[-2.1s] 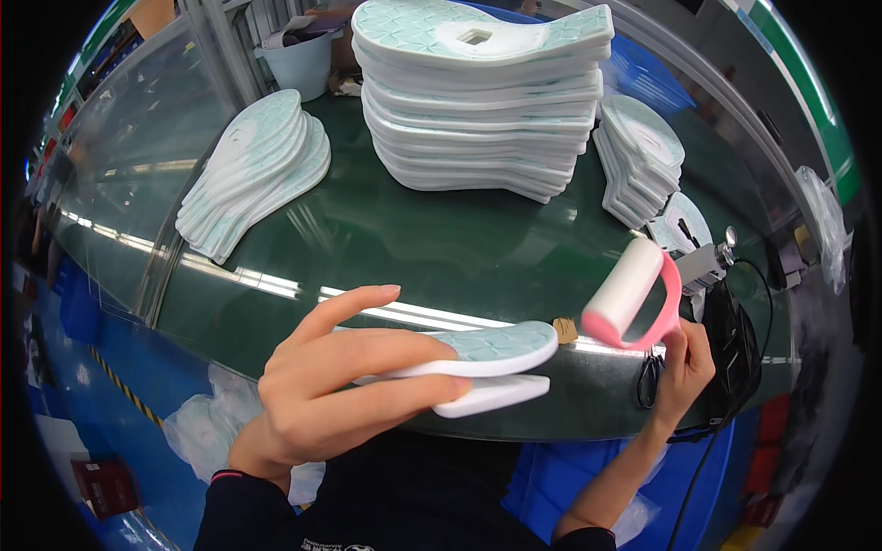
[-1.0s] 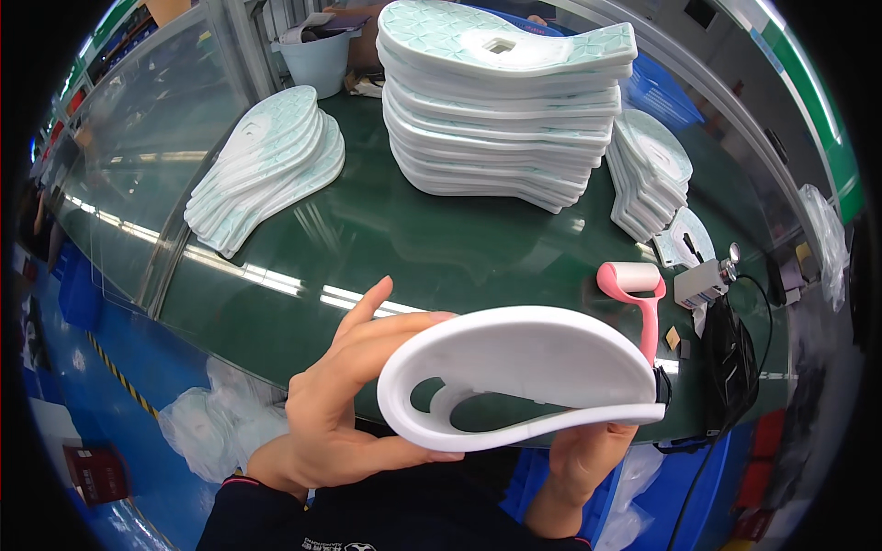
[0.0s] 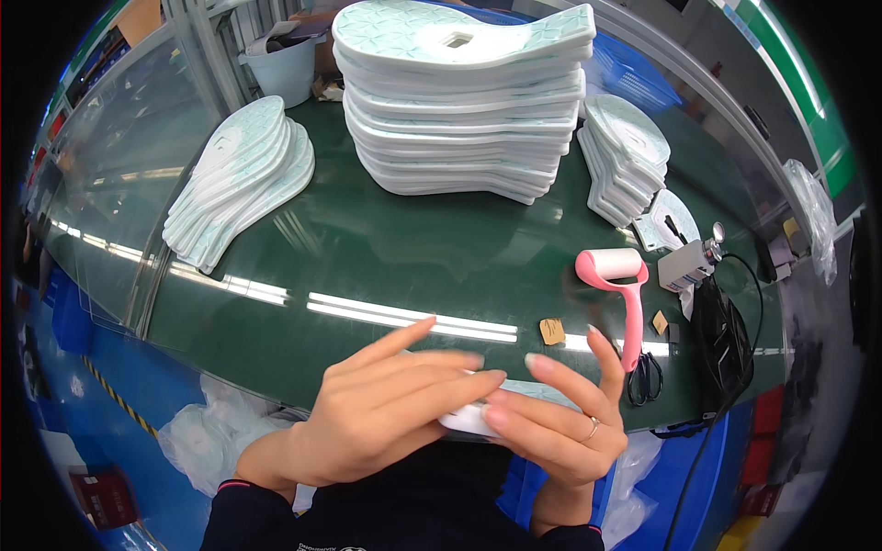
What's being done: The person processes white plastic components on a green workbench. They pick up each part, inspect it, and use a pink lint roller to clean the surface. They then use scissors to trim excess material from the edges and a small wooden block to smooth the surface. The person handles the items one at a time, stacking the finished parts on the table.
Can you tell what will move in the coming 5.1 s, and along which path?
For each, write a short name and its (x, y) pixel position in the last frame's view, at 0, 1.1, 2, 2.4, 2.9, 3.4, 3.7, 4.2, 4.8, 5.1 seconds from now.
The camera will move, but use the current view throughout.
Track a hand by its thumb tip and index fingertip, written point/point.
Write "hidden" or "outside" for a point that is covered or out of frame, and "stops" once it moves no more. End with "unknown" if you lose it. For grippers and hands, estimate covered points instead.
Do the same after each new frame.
white curved plastic part with teal pattern: (503, 406) (492, 390) (490, 403) (481, 416) (481, 376) (475, 387) (473, 385) (478, 370) (459, 382) (471, 376)
left hand: (465, 416)/(488, 369) (424, 382)/(412, 360) (450, 441)/(444, 431) (458, 459)/(450, 459) (429, 380)/(432, 362) (429, 382)/(430, 363) (429, 377)/(432, 359) (416, 362)/(422, 348) (412, 370)/(414, 351) (421, 370)/(427, 353)
right hand: (491, 439)/(495, 414) (518, 444)/(568, 382) (513, 414)/(540, 345) (514, 411)/(552, 340) (495, 440)/(547, 376) (489, 458)/(534, 399) (490, 458)/(528, 410) (561, 441)/(532, 362) (511, 470)/(532, 391) (509, 452)/(543, 383)

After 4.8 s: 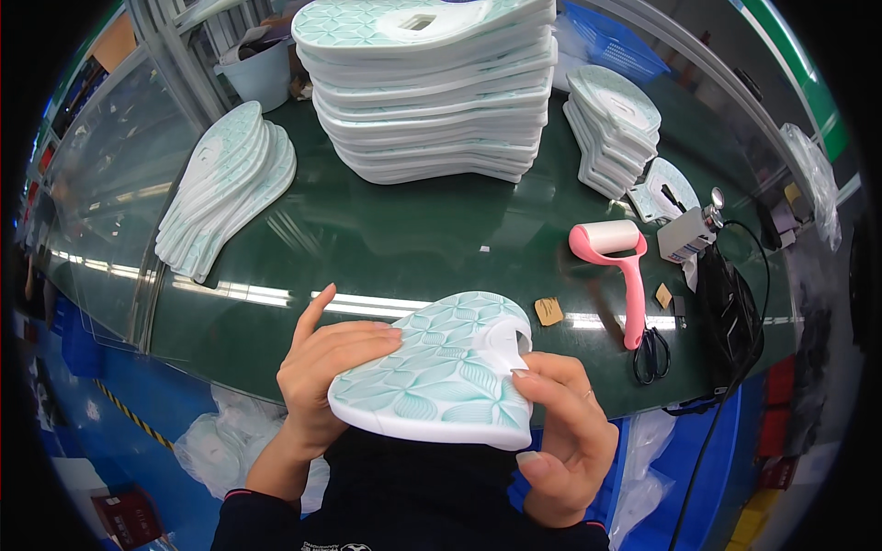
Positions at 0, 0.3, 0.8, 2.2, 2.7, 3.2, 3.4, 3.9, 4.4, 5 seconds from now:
white curved plastic part with teal pattern: (441, 372) (454, 366) (452, 375) (371, 357) (381, 379) (392, 369) (386, 378) (399, 375) (396, 373) (387, 363)
pink lint roller: (620, 262) (620, 262) (620, 262) (512, 406) (621, 289) (622, 324) (623, 271) (612, 272) stops
small tan block: (549, 311) (549, 311) (549, 311) (549, 311) (549, 311) (549, 311) (549, 311) (547, 311) (535, 438) (486, 469)
left hand: (396, 363)/(396, 343) (406, 362)/(409, 344) (405, 366)/(403, 345) (389, 389)/(400, 375) (396, 402)/(403, 407) (394, 401)/(386, 399) (395, 407)/(387, 404) (403, 410)/(382, 402) (407, 413)/(400, 409) (397, 432)/(404, 423)
right hand: (499, 463)/(514, 379) (497, 445)/(529, 369) (497, 455)/(530, 385) (592, 429)/(590, 392) (646, 323)/(664, 282) (645, 343)/(661, 301) (640, 295)/(655, 267) (551, 319)/(571, 305) (568, 428)/(604, 388) (441, 456)/(473, 445)

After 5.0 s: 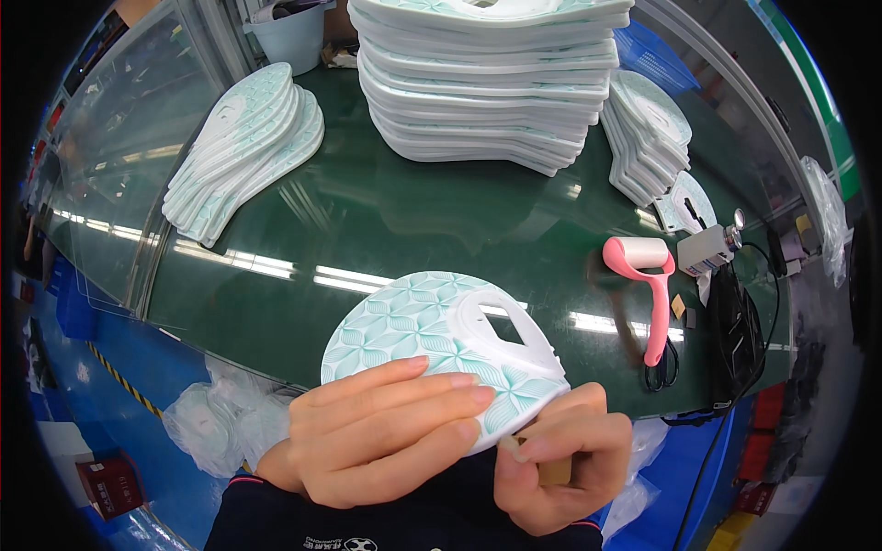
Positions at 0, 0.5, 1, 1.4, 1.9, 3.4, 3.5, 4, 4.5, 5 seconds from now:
white curved plastic part with teal pattern: (441, 351) (448, 363) (452, 360) (446, 347) (453, 366) (441, 386) (433, 389) (521, 363) (504, 373) (502, 382)
pink lint roller: (648, 277) (648, 277) (650, 277) (593, 413) (650, 281) (655, 275) stops
small tan block: (554, 468) (663, 380) (562, 306) stops
left hand: (445, 428)/(459, 418) (423, 415)/(454, 406) (434, 411)/(447, 399) (445, 394)/(458, 385) (436, 397)/(444, 395) (436, 437)/(454, 421) (450, 450)/(472, 435) (401, 363)/(407, 339) (397, 362)/(394, 360) (394, 379)/(397, 369)
right hand: (485, 453)/(529, 443) (625, 368)/(639, 346) (661, 300)/(679, 284) (616, 447)/(639, 422) (657, 317)/(669, 300) (634, 337)/(677, 287) (555, 404)/(588, 320) (599, 337)/(593, 299) (593, 373)/(609, 359) (594, 384)/(606, 375)

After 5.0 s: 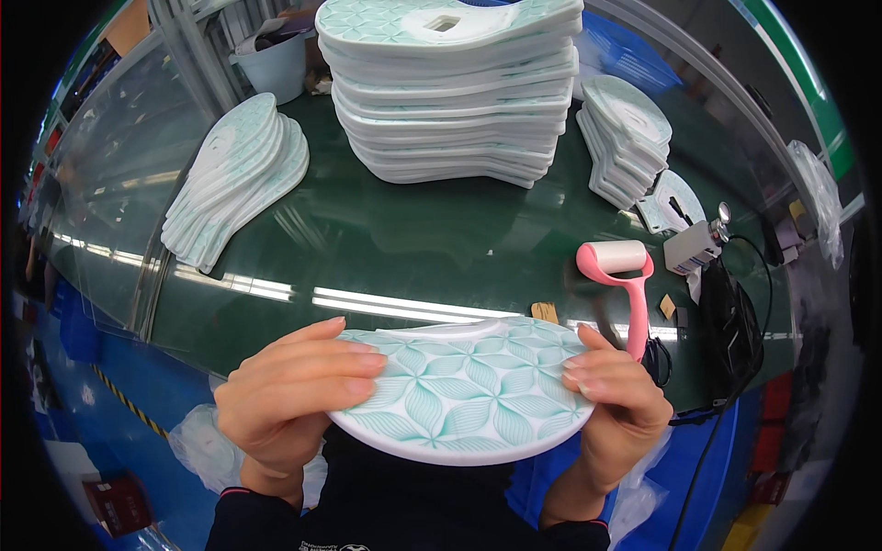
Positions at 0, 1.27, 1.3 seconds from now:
white curved plastic part with teal pattern: (464, 390) (437, 24) (433, 24)
left hand: (362, 388)/(363, 379) outside (319, 5)/outside
right hand: (565, 390)/(573, 381) (598, 9)/outside (580, 19)/outside

